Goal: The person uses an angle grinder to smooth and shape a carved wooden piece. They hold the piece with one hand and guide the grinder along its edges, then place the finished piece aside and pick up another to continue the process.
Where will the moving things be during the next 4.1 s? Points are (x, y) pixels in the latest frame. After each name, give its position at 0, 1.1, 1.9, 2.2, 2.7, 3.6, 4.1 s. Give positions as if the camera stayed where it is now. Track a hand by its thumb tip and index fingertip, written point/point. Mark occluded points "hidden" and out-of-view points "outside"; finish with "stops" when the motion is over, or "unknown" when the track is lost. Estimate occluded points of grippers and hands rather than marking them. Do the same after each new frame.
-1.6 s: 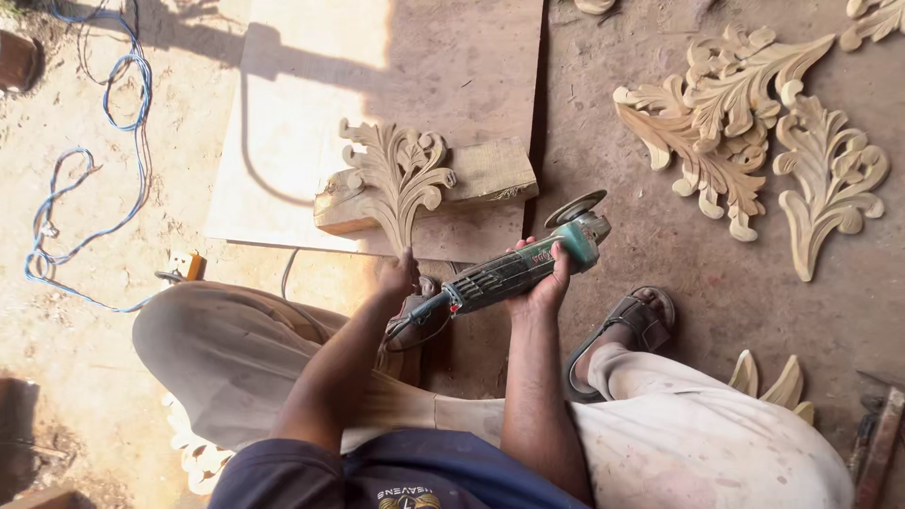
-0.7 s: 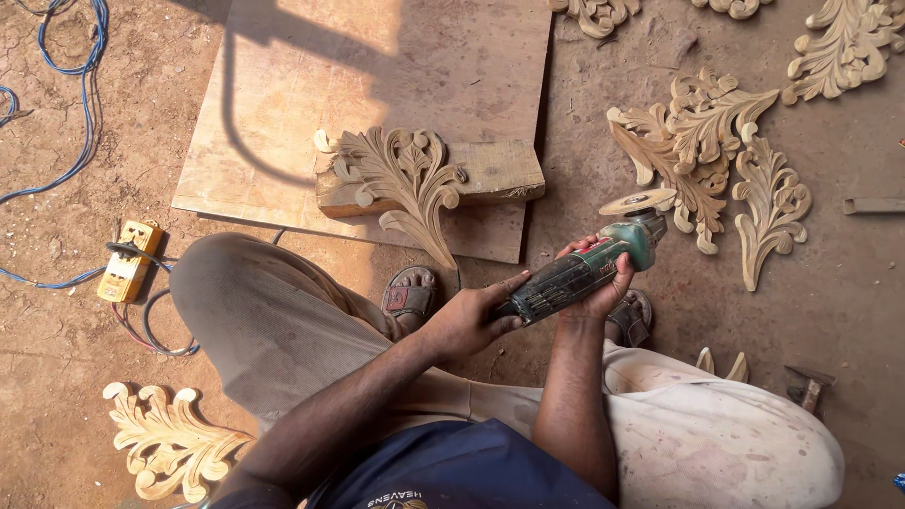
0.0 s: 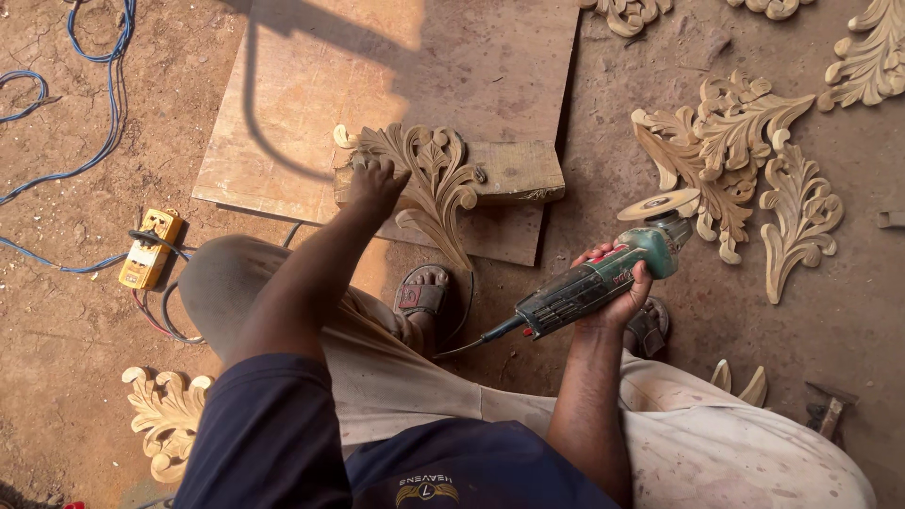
green angle grinder: (601, 280) (596, 287) (570, 277) (561, 271) (559, 269) (568, 269) (558, 266)
carved wooden leaf piece: (421, 181) (499, 131) (514, 155) (493, 161) (494, 165) stops
left hand: (397, 200)/(413, 166) (492, 134)/(491, 131) (507, 167)/(502, 153) (491, 177)/(481, 162) (490, 176)/(487, 168) (482, 176)/(478, 168) (492, 182)/(486, 169)
right hand: (644, 263)/(619, 243) (621, 271)/(615, 261) (570, 264)/(573, 252) (552, 261)/(563, 241) (550, 257)/(560, 238) (559, 256)/(566, 241) (547, 257)/(555, 240)

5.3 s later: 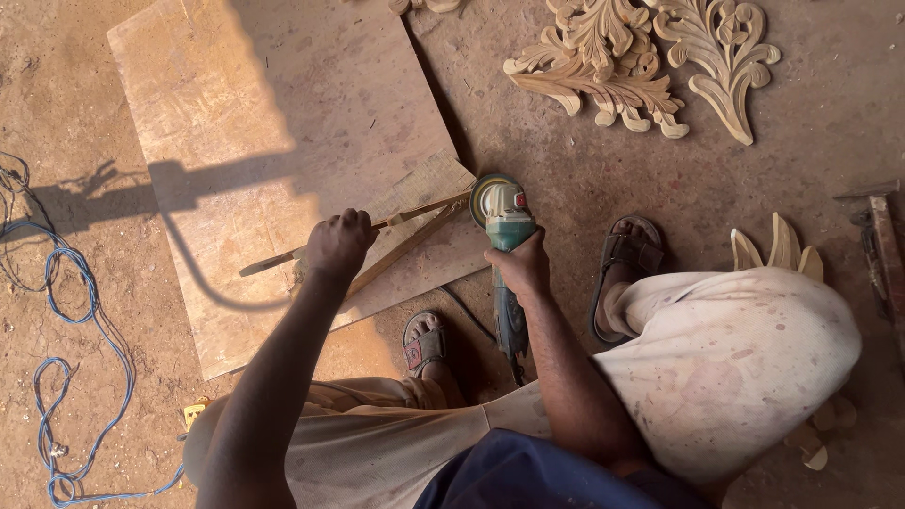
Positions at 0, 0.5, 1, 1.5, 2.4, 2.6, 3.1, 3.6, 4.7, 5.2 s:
green angle grinder: (509, 262) (488, 260) (511, 255) (510, 252) (506, 246) (506, 245) (496, 246) (484, 250) (487, 256) (467, 252)
carved wooden leaf piece: (356, 232) (352, 231) (353, 229) (358, 255) (343, 230) (336, 228) (333, 231) (346, 224) (378, 193) (369, 187)
left hand: (376, 233)/(359, 227) (382, 228)/(363, 225) (378, 229)/(360, 227) (359, 241)/(330, 234) (329, 232)/(320, 227) (304, 269)/(277, 254) (302, 235)/(289, 240) (328, 211)/(317, 212) (363, 165)/(362, 164) (360, 169)/(353, 157)
right hand: (489, 253)/(525, 229) (467, 259)/(492, 225) (492, 248)/(521, 228) (491, 245)/(500, 223) (488, 239)/(501, 214) (488, 235)/(503, 211) (475, 243)/(490, 210) (462, 249)/(489, 210) (471, 249)/(474, 230) (456, 247)/(455, 242)

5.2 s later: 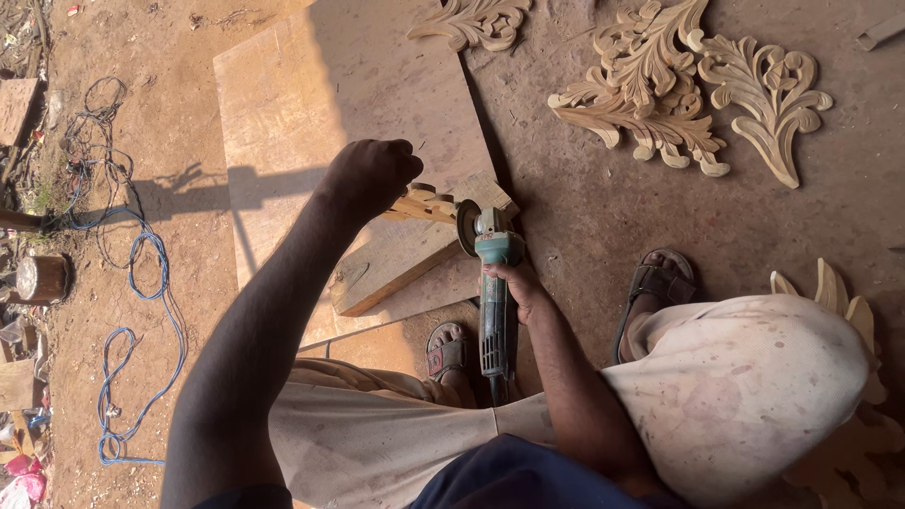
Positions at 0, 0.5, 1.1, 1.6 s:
green angle grinder: (496, 277) (525, 273) (538, 274) (545, 275)
carved wooden leaf piece: (413, 202) (440, 190) (466, 199) (455, 199)
left hand: (406, 185)/(402, 174) (467, 147)/(462, 118) (549, 164)/(569, 136) (549, 170)/(557, 139)
right hand: (485, 271)/(485, 267) (504, 268)/(535, 236) (518, 273)/(553, 238) (526, 268)/(536, 250)

